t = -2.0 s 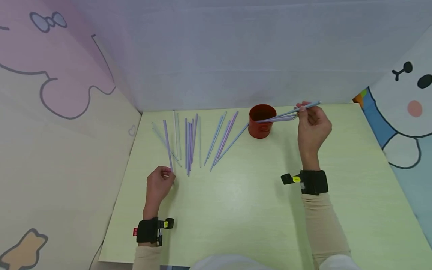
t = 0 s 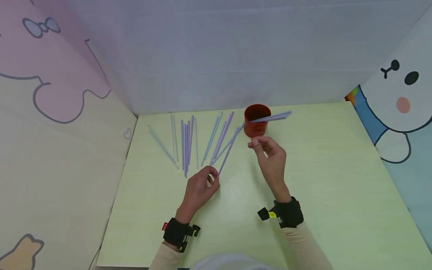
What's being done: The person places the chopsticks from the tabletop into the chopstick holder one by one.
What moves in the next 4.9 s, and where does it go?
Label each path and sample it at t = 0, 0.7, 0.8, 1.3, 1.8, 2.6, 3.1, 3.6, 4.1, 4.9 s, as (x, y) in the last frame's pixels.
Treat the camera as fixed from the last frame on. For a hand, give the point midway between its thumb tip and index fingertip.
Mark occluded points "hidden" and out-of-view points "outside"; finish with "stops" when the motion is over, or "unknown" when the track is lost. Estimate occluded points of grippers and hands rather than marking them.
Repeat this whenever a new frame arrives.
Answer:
purple chopstick: (229, 151) (238, 155) (239, 155) (255, 146) (280, 130) (297, 112) (301, 104) (305, 100) (302, 101) (295, 105)
pale green chopstick: (164, 150) (164, 150) (164, 150) (164, 150) (164, 150) (164, 150) (163, 149) (160, 148) (157, 149) (155, 154)
left hand: (216, 178) (221, 179) (221, 179) (211, 178) (193, 174) (173, 171) (172, 166) (168, 167) (161, 175) (158, 179)
right hand: (253, 141) (244, 145) (245, 145) (268, 133) (297, 118) (317, 102) (323, 94) (325, 92) (321, 93) (316, 96)

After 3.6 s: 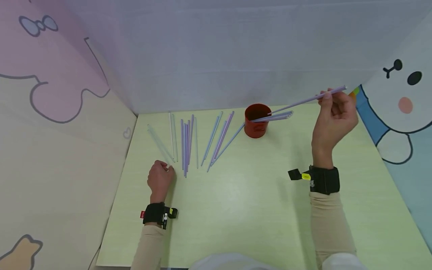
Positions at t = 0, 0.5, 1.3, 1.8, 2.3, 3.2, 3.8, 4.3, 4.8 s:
purple chopstick: (307, 100) (303, 101) (297, 105) (285, 110) (278, 114) (272, 115) stops
pale green chopstick: (159, 148) (156, 149) (154, 154) (158, 154) (173, 143) (200, 144) (219, 144) (234, 147) (242, 154)
left hand: (168, 167) (160, 175) (158, 179) (163, 177) (175, 171) (193, 173) (207, 175) (214, 177) (221, 182)
right hand: (327, 92) (323, 93) (318, 96) (305, 103) (295, 107) (300, 114) (272, 136) (251, 141) (249, 143)

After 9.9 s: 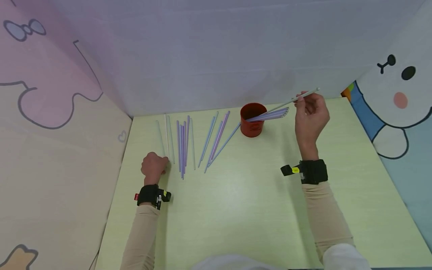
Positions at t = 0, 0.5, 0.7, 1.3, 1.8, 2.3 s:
pale green chopstick: (286, 104) (278, 108) (274, 111) (270, 112) stops
pale green chopstick: (161, 139) (159, 144) (162, 146) (164, 149) (192, 150) hidden
left hand: (163, 163) (163, 167) (165, 169) (171, 174) (189, 180) unknown
right hand: (300, 95) (291, 101) (290, 102) (294, 110) (286, 132) unknown

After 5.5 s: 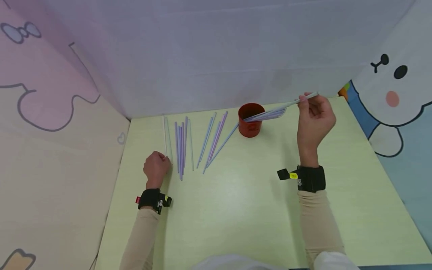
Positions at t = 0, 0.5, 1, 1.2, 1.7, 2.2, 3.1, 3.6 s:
pale green chopstick: hidden (276, 109) (270, 112) (267, 113) (267, 113) hidden hidden hidden
pinkish white chopstick: (165, 137) (163, 140) (165, 145) (168, 145) (192, 140) (226, 149) (236, 159) (246, 155)
left hand: (164, 159) (163, 168) (166, 169) (168, 168) (187, 174) (206, 180) (214, 181) (208, 176)

